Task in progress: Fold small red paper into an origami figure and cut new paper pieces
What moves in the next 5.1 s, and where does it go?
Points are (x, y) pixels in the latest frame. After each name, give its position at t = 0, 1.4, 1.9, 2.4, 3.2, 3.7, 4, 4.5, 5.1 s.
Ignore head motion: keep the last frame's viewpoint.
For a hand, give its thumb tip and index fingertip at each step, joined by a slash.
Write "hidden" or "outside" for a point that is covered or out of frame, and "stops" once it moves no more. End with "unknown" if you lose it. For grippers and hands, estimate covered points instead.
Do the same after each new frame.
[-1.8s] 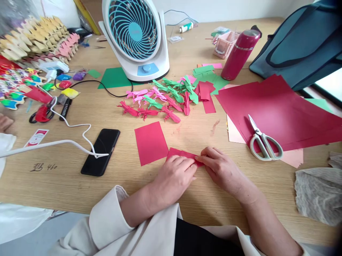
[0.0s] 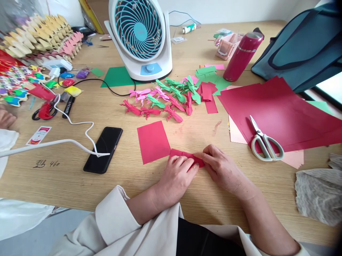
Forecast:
left hand: (195, 172)/(198, 165) (192, 174)/(203, 162) (196, 182)/(203, 163) (203, 189)/(206, 162) (202, 190)/(205, 163) (201, 194)/(202, 166) (201, 194)/(201, 166) (203, 195)/(202, 166) (205, 201)/(201, 166)
right hand: (204, 161)/(192, 156) (220, 172)/(212, 159) (222, 171)/(211, 159) (226, 170)/(215, 158) (223, 172)/(210, 160) (215, 175)/(203, 162) (212, 177)/(202, 162) (209, 180)/(203, 164) (208, 181)/(202, 163)

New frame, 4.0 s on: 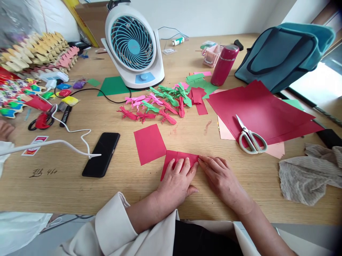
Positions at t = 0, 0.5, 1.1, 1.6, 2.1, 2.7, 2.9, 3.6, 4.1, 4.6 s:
small red paper with a diagonal fold: (178, 158) (177, 159) (176, 160) (175, 161) (176, 161) (177, 160) (176, 161) (176, 163) (175, 166) (178, 170)
left hand: (197, 190)/(196, 164) (199, 190)/(197, 163) (201, 197)/(195, 163) (202, 198)/(196, 163) (200, 199)/(193, 165) (198, 203)/(191, 167) (198, 203)/(192, 167) (182, 199)/(186, 178) (172, 207)/(177, 183) (171, 211)/(176, 187)
right hand: (206, 172)/(195, 159) (203, 175)/(196, 161) (202, 176)/(196, 160) (202, 176)/(196, 160) (203, 176)/(197, 161) (195, 186)/(191, 165) (195, 182)/(196, 162) (195, 178)/(197, 156) (193, 174)/(191, 166) (193, 174)/(194, 172)

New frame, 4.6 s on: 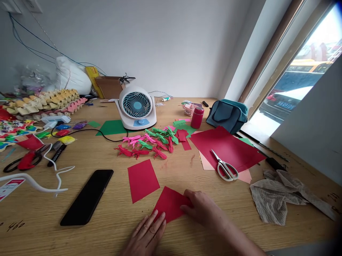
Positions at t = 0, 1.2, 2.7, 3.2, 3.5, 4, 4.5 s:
small red paper with a diagonal fold: (171, 204) (161, 165) (167, 167) (165, 165) (163, 164) (167, 168) (172, 173)
left hand: outside/(170, 223) (168, 177)/(165, 180) (162, 172)/(160, 177) (152, 166)/(150, 170) (151, 165)/(149, 169) (154, 166)/(152, 171) (166, 171)/(164, 177)
right hand: (185, 207)/(186, 205) (166, 180)/(170, 178) (168, 181)/(167, 182) (169, 181)/(174, 186) (172, 186)/(179, 190) (178, 176)/(179, 177) (176, 174)/(173, 175)

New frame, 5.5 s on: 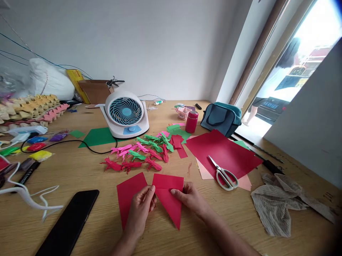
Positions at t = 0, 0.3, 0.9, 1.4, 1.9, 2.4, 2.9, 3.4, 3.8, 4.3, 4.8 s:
small red paper with a diagonal fold: (169, 193) (165, 193) (163, 186) (165, 188) (162, 182) (164, 163) (167, 167) (168, 168) stops
white-handled scissors: (222, 173) (222, 173) (222, 173) (219, 170) (197, 172) (194, 190) (191, 195) stops
left hand: (156, 186)/(155, 199) (156, 186)/(154, 199) (158, 187)/(158, 197) (157, 189)/(160, 186) (156, 182)/(159, 173) (159, 170)/(158, 156) (163, 175)/(162, 159) (164, 176)/(163, 161) (164, 177)/(163, 161) (165, 179)/(166, 165) (166, 179)/(166, 164)
right hand: (171, 190)/(166, 194) (168, 191)/(170, 201) (170, 188)/(170, 196) (221, 174)/(225, 174) (195, 180)/(196, 179) (192, 193)/(188, 198) (188, 200)/(187, 206) stops

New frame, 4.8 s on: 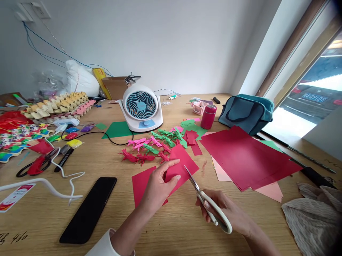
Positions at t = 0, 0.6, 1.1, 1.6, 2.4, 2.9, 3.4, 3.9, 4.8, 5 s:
left hand: (179, 175)/(179, 160) (177, 173)/(176, 159) (177, 173)/(177, 160) (180, 176)/(180, 161) (179, 179)/(181, 162) (178, 181)/(178, 158) stops
right hand: (200, 201)/(199, 208) (201, 202)/(198, 208) (199, 201)/(199, 208) (200, 201)/(198, 208) (200, 203)/(199, 210) (203, 203)/(196, 214) (202, 206)/(195, 216) (201, 206)/(194, 217) (199, 206)/(197, 216) (199, 206)/(198, 217)

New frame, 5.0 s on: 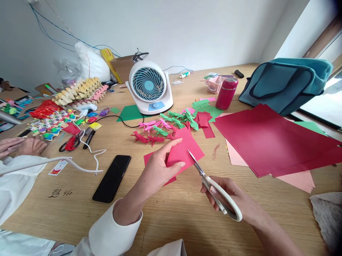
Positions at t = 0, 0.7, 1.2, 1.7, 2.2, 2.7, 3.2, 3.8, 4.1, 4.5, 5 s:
small red paper with a diagonal fold: (184, 150) (184, 150) (187, 153) (186, 153) (187, 154) (189, 158) (186, 157) (190, 163) (189, 163) (191, 168) (190, 170)
left hand: (183, 162)/(182, 139) (182, 160)/(182, 140) (186, 163)/(185, 142) (185, 160)/(185, 142) (181, 157)/(182, 148) (183, 159)/(185, 151) (180, 155)/(182, 150) (183, 158)/(186, 154) (183, 158)/(186, 154) (185, 159)/(188, 156) (185, 159)/(189, 157)

